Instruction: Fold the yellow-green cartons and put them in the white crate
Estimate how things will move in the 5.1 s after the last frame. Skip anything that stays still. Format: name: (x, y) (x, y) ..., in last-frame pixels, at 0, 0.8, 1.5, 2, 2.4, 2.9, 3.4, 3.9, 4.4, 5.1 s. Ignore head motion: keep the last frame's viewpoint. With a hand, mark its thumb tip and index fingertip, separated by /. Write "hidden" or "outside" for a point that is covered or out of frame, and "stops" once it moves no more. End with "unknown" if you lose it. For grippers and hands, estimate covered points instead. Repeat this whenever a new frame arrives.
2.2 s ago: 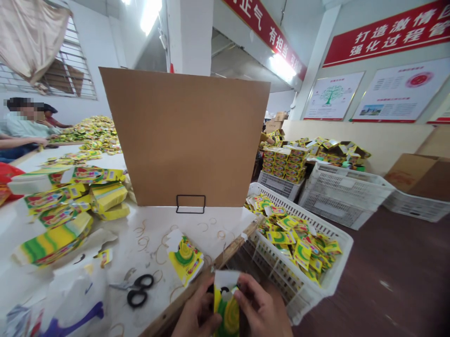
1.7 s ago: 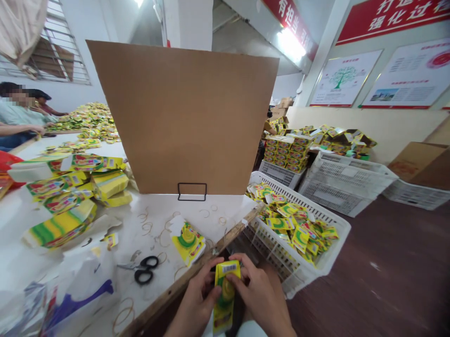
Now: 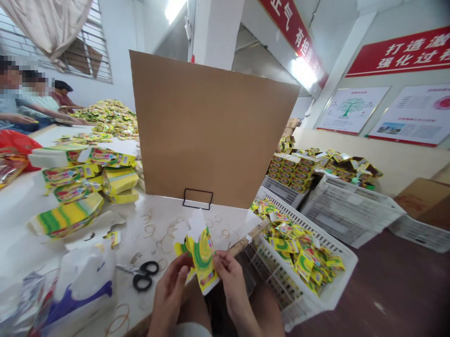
yellow-green carton: (202, 259) (208, 283) (217, 294) (222, 316) (223, 312) (220, 308) (219, 306) (222, 311) (222, 308) (229, 312)
left hand: (188, 267)/(189, 257) (204, 276)/(208, 267) (210, 292)/(205, 256) (218, 334)/(218, 293) (218, 313)/(221, 278) (214, 310)/(220, 275) (209, 296)/(215, 267) (217, 305)/(221, 272) (220, 301)/(221, 274) (226, 301)/(225, 274)
right hand: (214, 255)/(211, 257) (215, 291)/(212, 288) (225, 295)/(226, 262) (230, 292)/(228, 306) (238, 296)/(226, 283) (225, 300)/(221, 275) (226, 290)/(224, 276) (226, 295)/(225, 282) (227, 295)/(224, 280) (229, 292)/(223, 276)

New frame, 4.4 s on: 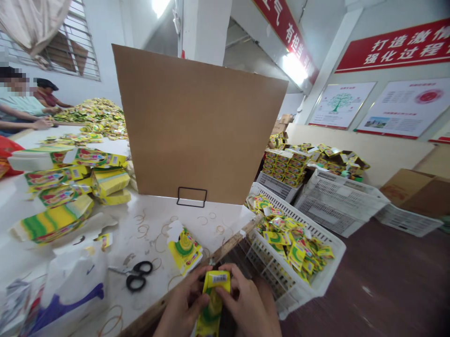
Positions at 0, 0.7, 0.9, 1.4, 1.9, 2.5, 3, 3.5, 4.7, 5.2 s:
yellow-green carton: (213, 301) (218, 304) (217, 306) (239, 263) hidden hidden hidden hidden hidden hidden
yellow-green carton: (184, 248) (184, 248) (184, 248) (184, 248) (184, 248) (185, 244) (183, 240) (195, 259) (220, 299) (213, 301)
left hand: (212, 295)/(214, 269) (217, 295)/(217, 269) (218, 291)/(220, 272) (209, 280)/(210, 257) (194, 267)/(192, 253) (185, 256)/(188, 253) (186, 259)/(192, 257) (188, 260)/(187, 257) unknown
right hand: (219, 289)/(217, 274) (221, 285)/(215, 270) (226, 282)/(221, 278) (259, 262)/(259, 256) unknown

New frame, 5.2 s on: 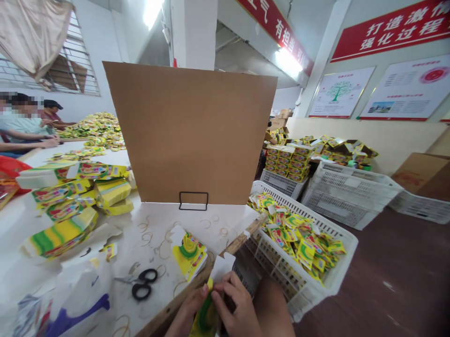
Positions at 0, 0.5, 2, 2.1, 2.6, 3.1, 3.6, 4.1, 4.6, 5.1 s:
yellow-green carton: (210, 307) (207, 294) (222, 298) (222, 301) (227, 304) (225, 309) (223, 308) (221, 307) (227, 310) (303, 227)
right hand: (215, 294)/(208, 297) (210, 302)/(205, 301) (230, 288)/(225, 275) (229, 289)/(224, 280) (236, 281)/(236, 261) (227, 292)/(225, 271) (224, 292)/(225, 276) (225, 293)/(225, 275) (228, 291)/(226, 279) (244, 259)/(243, 257)

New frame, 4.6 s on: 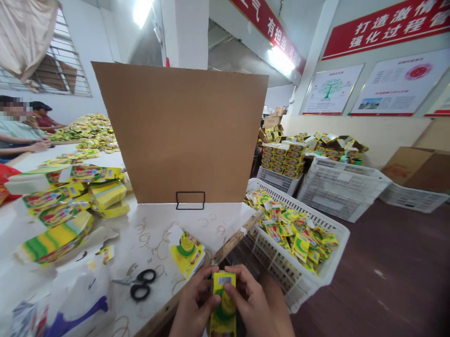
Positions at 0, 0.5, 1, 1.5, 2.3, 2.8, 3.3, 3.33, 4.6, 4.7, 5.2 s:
yellow-green carton: (224, 304) (296, 222) hidden hidden hidden hidden hidden hidden hidden hidden hidden
yellow-green carton: (186, 251) (186, 251) (186, 250) (198, 272) (214, 275) (214, 279) (217, 292) stops
left hand: (221, 297)/(221, 270) (198, 275)/(196, 256) (196, 274)/(194, 255) (188, 266)/(194, 257) (208, 275)/(201, 262) (208, 281)/(196, 250) (211, 297)/(207, 267) (212, 297)/(208, 269) (211, 296)/(215, 268) stops
right hand: (224, 286)/(222, 275) (241, 255)/(240, 253) (197, 254)/(196, 246) (208, 268)/(208, 267) (218, 279)/(220, 285) (217, 284)/(221, 255) (220, 279)/(219, 265) (221, 279)/(219, 268) (224, 286)/(220, 270) stops

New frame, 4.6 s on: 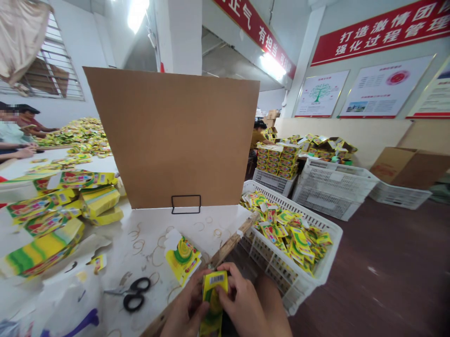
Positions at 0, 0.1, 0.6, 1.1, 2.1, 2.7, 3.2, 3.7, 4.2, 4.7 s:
yellow-green carton: (213, 301) (213, 301) (213, 301) (215, 299) (213, 302) (216, 300) (244, 265) hidden hidden hidden
yellow-green carton: (183, 256) (183, 256) (183, 256) (183, 256) (183, 256) (183, 256) (183, 256) (183, 256) (171, 251) (172, 276)
left hand: (207, 302)/(211, 273) (207, 303)/(210, 272) (207, 300)/(209, 271) (208, 297)/(208, 268) (207, 295)/(206, 268) (208, 293)/(208, 267) (202, 283)/(200, 260) (187, 281)/(187, 264) (185, 277)/(183, 260) (186, 278)/(196, 270)
right hand: (221, 291)/(216, 275) (221, 291)/(216, 274) (219, 292)/(215, 274) (223, 280)/(219, 262) (222, 279)/(219, 271) (226, 274)/(225, 273) (261, 256)/(260, 251) (206, 259)/(204, 253) (197, 252)/(196, 252) (202, 285)/(201, 284)

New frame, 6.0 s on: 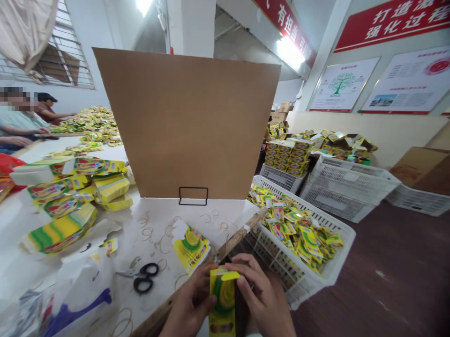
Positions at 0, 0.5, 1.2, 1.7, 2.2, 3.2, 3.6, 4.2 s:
yellow-green carton: (222, 301) (223, 300) (314, 225) hidden hidden hidden hidden hidden
yellow-green carton: (191, 247) (191, 247) (188, 244) (196, 243) (209, 271) (228, 289) (225, 288) (222, 288)
left hand: (219, 296)/(221, 267) (221, 297)/(222, 265) (194, 268)/(197, 254) (192, 258)/(192, 247) (205, 274)/(213, 260) (222, 300)/(217, 256) (221, 293)/(222, 264) (226, 292)/(225, 262)
right hand: (239, 276)/(227, 272) (227, 286)/(224, 266) (225, 239)/(224, 236) (209, 241)/(209, 240) (217, 270)/(216, 269) (235, 271)/(231, 268) (227, 280)/(224, 263) (229, 273)/(223, 265)

